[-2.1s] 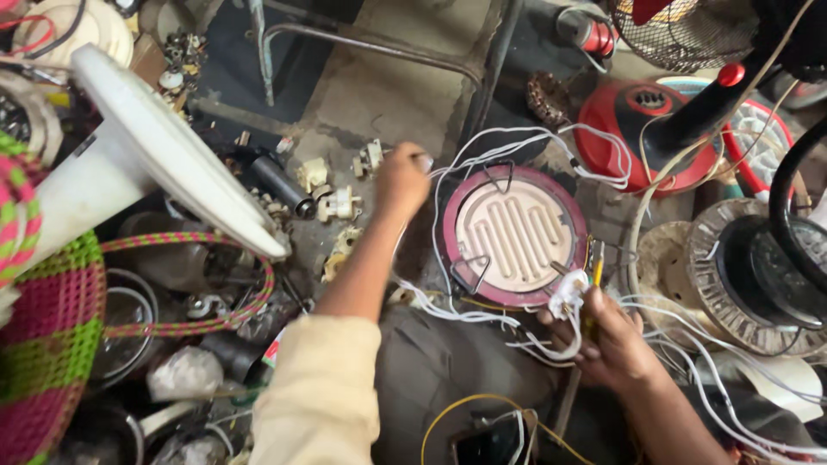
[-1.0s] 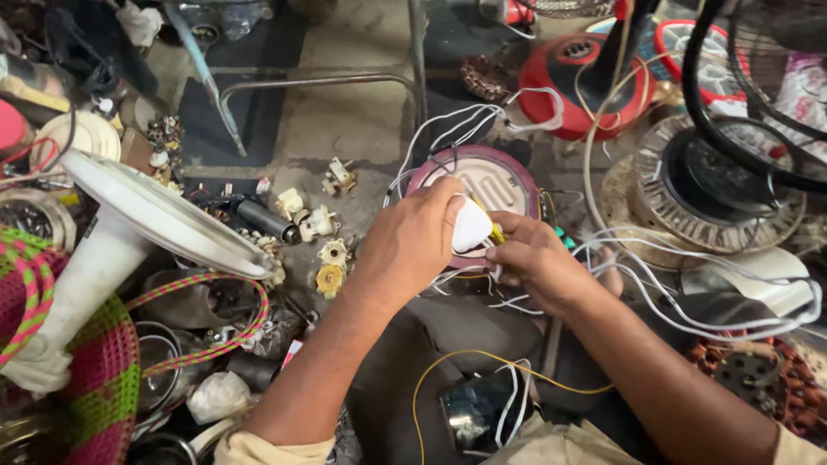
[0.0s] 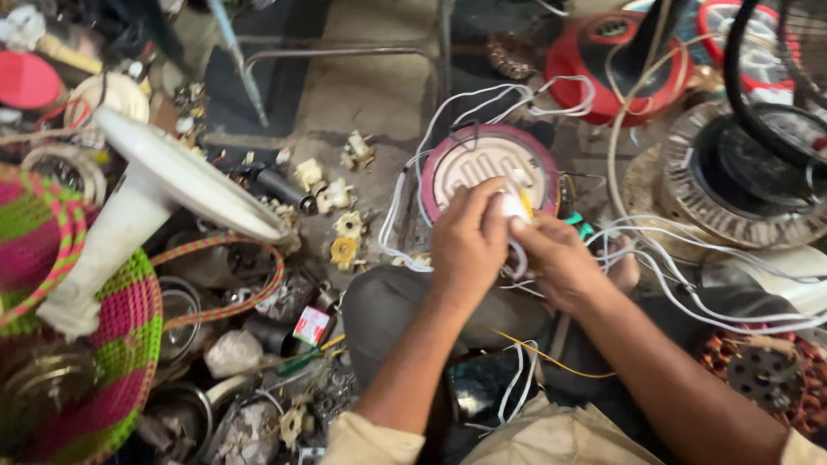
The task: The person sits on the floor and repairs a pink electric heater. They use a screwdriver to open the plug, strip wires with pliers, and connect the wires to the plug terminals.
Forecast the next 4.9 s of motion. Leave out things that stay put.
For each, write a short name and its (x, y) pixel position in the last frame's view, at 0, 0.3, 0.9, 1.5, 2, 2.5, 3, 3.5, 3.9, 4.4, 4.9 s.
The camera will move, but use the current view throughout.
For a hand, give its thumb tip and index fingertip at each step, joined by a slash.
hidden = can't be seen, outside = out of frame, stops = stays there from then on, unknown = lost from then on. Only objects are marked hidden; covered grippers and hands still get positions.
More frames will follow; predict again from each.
white three-pin plug: (514, 211) (565, 233) (573, 248) (455, 231) (408, 271) (410, 282) (399, 273) (384, 248) (395, 251) (384, 239) (396, 236)
white plug cover: (510, 207) (554, 233) (563, 248) (453, 228) hidden hidden hidden hidden hidden hidden hidden
yellow screwdriver: (526, 204) (581, 216) (584, 217) (505, 247) (439, 292) (412, 238) (462, 215) (438, 230) (425, 232) (468, 237) (448, 188)
white power cord: (389, 232) (435, 270) (391, 241) (355, 197) (374, 207) (385, 213) (381, 211) (334, 182) (331, 177) (363, 197) (348, 196)
left hand: (500, 197)/(499, 174) (420, 171)/(420, 169) (370, 180)/(369, 178) (404, 225)/(414, 208) (372, 234)/(386, 241) (388, 239)/(400, 244) (380, 234)/(376, 231) (361, 217)/(351, 211) (369, 217)/(360, 209) (358, 218)/(383, 218) (363, 210)/(398, 217)
right hand: (518, 224)/(505, 225) (578, 240)/(557, 234) (586, 247)/(569, 239) (475, 259)/(488, 235) (431, 293)/(417, 272) (403, 250)/(399, 235) (441, 239)/(444, 233) (428, 250)/(424, 252) (415, 252)/(416, 254) (452, 258)/(438, 254) (430, 214)/(428, 209)

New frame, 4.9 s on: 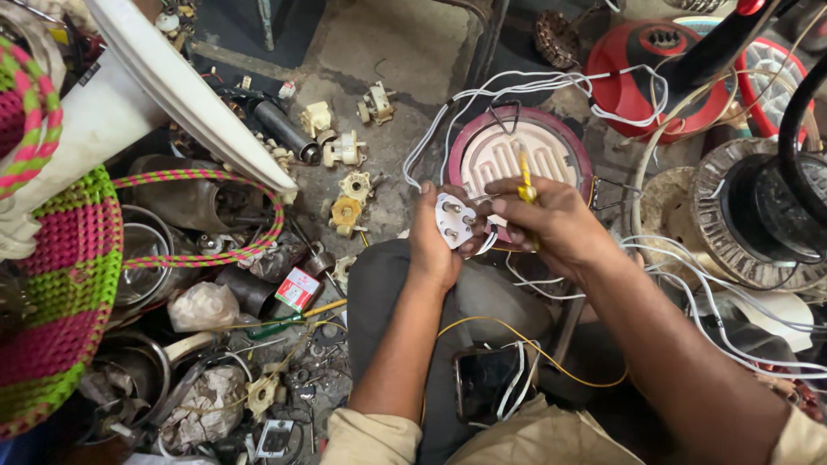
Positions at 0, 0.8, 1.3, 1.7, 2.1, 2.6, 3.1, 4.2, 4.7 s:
white three-pin plug: (454, 220) (452, 215) (458, 216) (462, 216) (470, 217) (475, 218) (475, 219) (502, 214) (573, 171)
yellow screwdriver: (526, 181) (499, 171) (509, 217) (499, 212) (513, 219) (500, 218) (518, 222) (561, 214) (593, 198)
white power cord: (410, 165) (407, 168) (405, 165) (404, 162) (397, 155) (395, 155) (392, 158) (392, 155) (425, 142)
left hand: (422, 184)/(460, 200) (424, 184)/(455, 193) (430, 181)/(462, 190) (435, 182)/(467, 191) (442, 184)/(472, 193) (449, 186)/(478, 195) (450, 186)/(479, 194) (474, 183)/(500, 181) (384, 143)/(382, 141)
right hand: (502, 204)/(494, 197) (502, 181)/(491, 174) (528, 235)/(501, 211) (522, 230)/(503, 208) (518, 227)/(515, 210) (517, 235)/(514, 212) (511, 232)/(512, 205) (530, 241)/(525, 218) (580, 198)/(561, 198)

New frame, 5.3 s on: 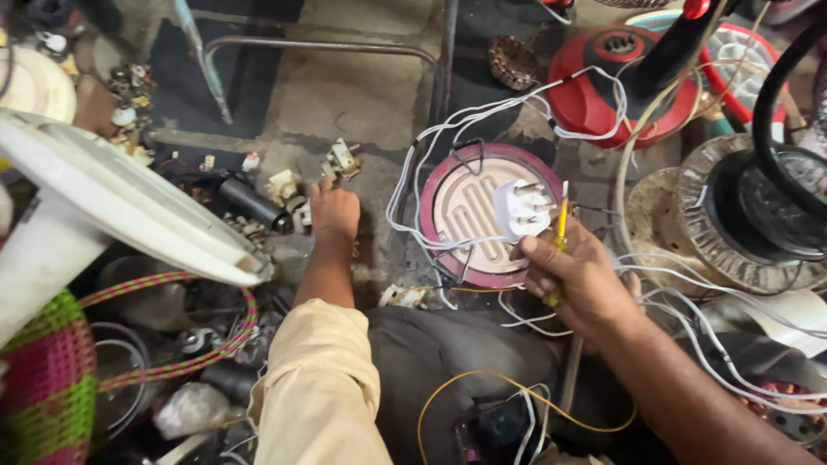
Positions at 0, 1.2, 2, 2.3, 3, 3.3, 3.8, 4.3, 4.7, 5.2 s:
white three-pin plug: (526, 209) (481, 276) (451, 261) (461, 261) (467, 257) (467, 252) (460, 261) (463, 265) (466, 266) (471, 266)
white plug cover: (508, 211) (473, 273) hidden hidden hidden hidden hidden hidden hidden hidden
yellow screwdriver: (561, 232) (550, 303) (584, 236) (550, 256) (502, 273) (507, 266) (511, 297) (495, 295) (490, 290) (480, 287)
white power cord: (393, 211) (369, 223) (385, 245) (371, 241) (362, 250) (360, 248) (358, 251) (359, 252) (349, 243) (351, 241)
left hand: (347, 203)/(345, 208) (491, 291)/(483, 279) (413, 240)/(447, 232) (425, 240)/(454, 235) (444, 250)/(462, 234) (442, 248)/(463, 233) (428, 238)/(454, 234) (433, 240)/(458, 238) (433, 239)/(463, 241) (439, 240)/(469, 242)
right hand: (528, 243)/(532, 229) (507, 300)/(510, 261) (536, 247)/(541, 245) (509, 271)/(510, 259) (471, 274)/(476, 265) (473, 272)/(483, 258) (509, 311)/(499, 287) (492, 314)/(483, 289) (487, 308)/(493, 285) (488, 302)/(494, 280)

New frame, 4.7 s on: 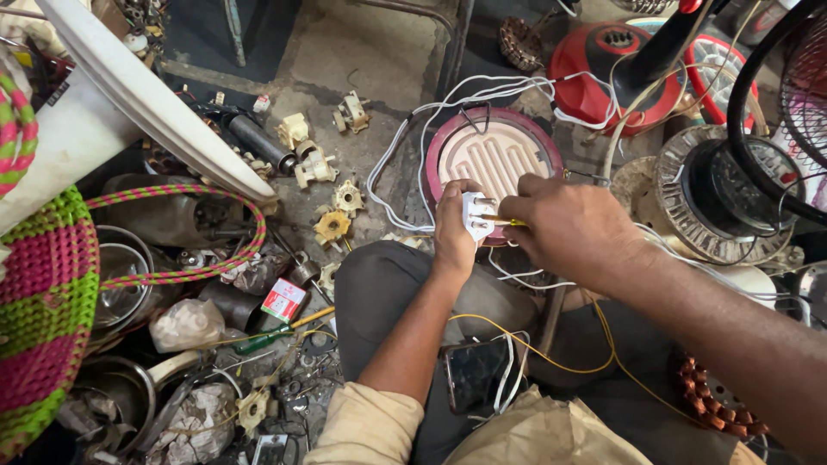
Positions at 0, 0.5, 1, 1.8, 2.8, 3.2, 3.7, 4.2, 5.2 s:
white three-pin plug: (478, 216) (484, 215) (484, 214) (485, 214) (529, 252) (573, 209) (545, 164) (556, 171) (553, 177)
yellow screwdriver: (509, 222) (500, 219) (515, 220) (516, 222) (553, 247) (596, 204) (581, 210) (567, 215) (632, 220)
white power cord: (371, 183) (373, 182) (373, 183) (374, 185) (407, 196) (403, 154) (408, 147) (398, 149) (431, 153)
left hand: (451, 187)/(478, 193) (457, 189)/(483, 193) (459, 188)/(485, 191) (460, 186)/(486, 190) (513, 215)/(521, 207) (538, 234)/(537, 221) (525, 200)/(516, 178) (539, 190)/(536, 181) (556, 195)/(534, 174)
right hand: (506, 236)/(511, 219) (506, 232)/(512, 215) (501, 234)/(514, 211) (503, 236)/(511, 212) (522, 277)/(532, 231) (555, 214)/(594, 204) (539, 224)/(550, 196) (542, 218)/(553, 215) (621, 208)/(637, 200)

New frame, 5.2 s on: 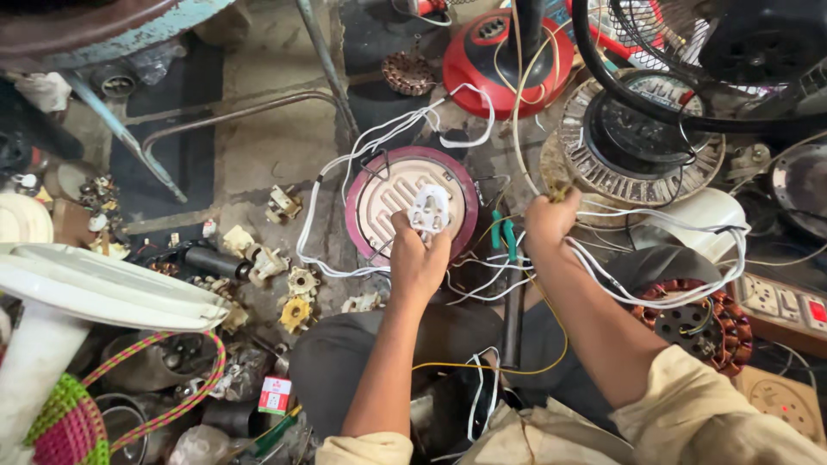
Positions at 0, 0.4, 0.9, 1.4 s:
white three-pin plug: (430, 209) (427, 206) (458, 199) (469, 210)
yellow screwdriver: (557, 194) (469, 207) (495, 203) hidden
white power cord: (302, 245) (290, 238) (321, 266) (332, 276)
left hand: (438, 227)/(416, 212) (433, 230)/(395, 194) (467, 220)/(435, 187) (458, 274)/(441, 246)
right hand: (540, 188)/(553, 173) (466, 215)/(463, 193) (478, 209)/(497, 189) (453, 225)/(481, 189)

